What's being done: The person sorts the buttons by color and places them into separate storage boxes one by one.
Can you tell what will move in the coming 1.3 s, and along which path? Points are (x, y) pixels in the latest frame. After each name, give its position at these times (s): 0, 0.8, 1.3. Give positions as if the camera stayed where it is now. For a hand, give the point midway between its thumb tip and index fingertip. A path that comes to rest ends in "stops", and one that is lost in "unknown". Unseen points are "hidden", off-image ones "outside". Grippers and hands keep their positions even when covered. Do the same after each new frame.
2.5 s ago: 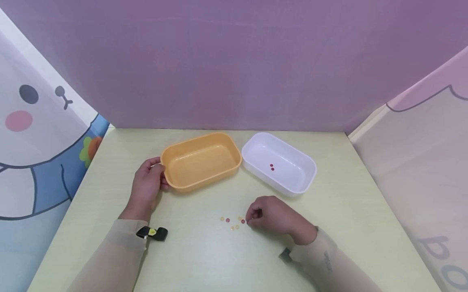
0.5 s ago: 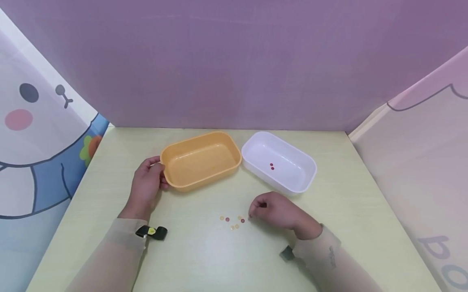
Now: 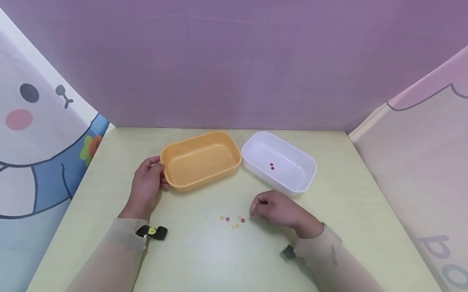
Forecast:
small red button: (252, 215) (258, 200) (260, 187)
right hand: (254, 212) (260, 197) (261, 184)

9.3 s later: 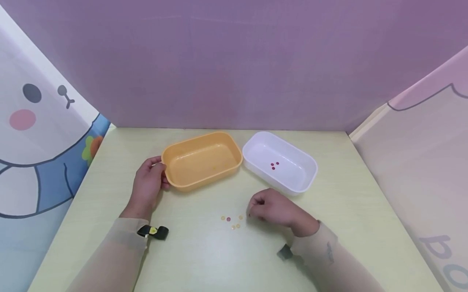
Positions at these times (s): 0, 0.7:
small red button: (249, 215) (257, 200)
right hand: (251, 215) (259, 200)

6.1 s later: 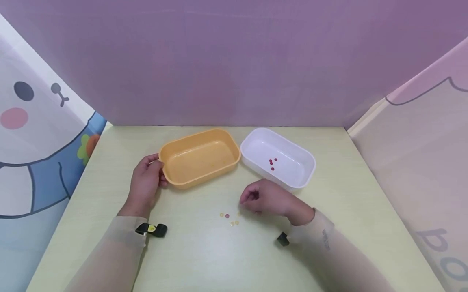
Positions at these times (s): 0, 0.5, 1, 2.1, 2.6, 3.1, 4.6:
small yellow button: (239, 215) (239, 215) hidden (238, 215) (238, 214) (238, 214) (243, 203)
right hand: (241, 206) (239, 214) (238, 215) (239, 216) (239, 216) (239, 215) (244, 202)

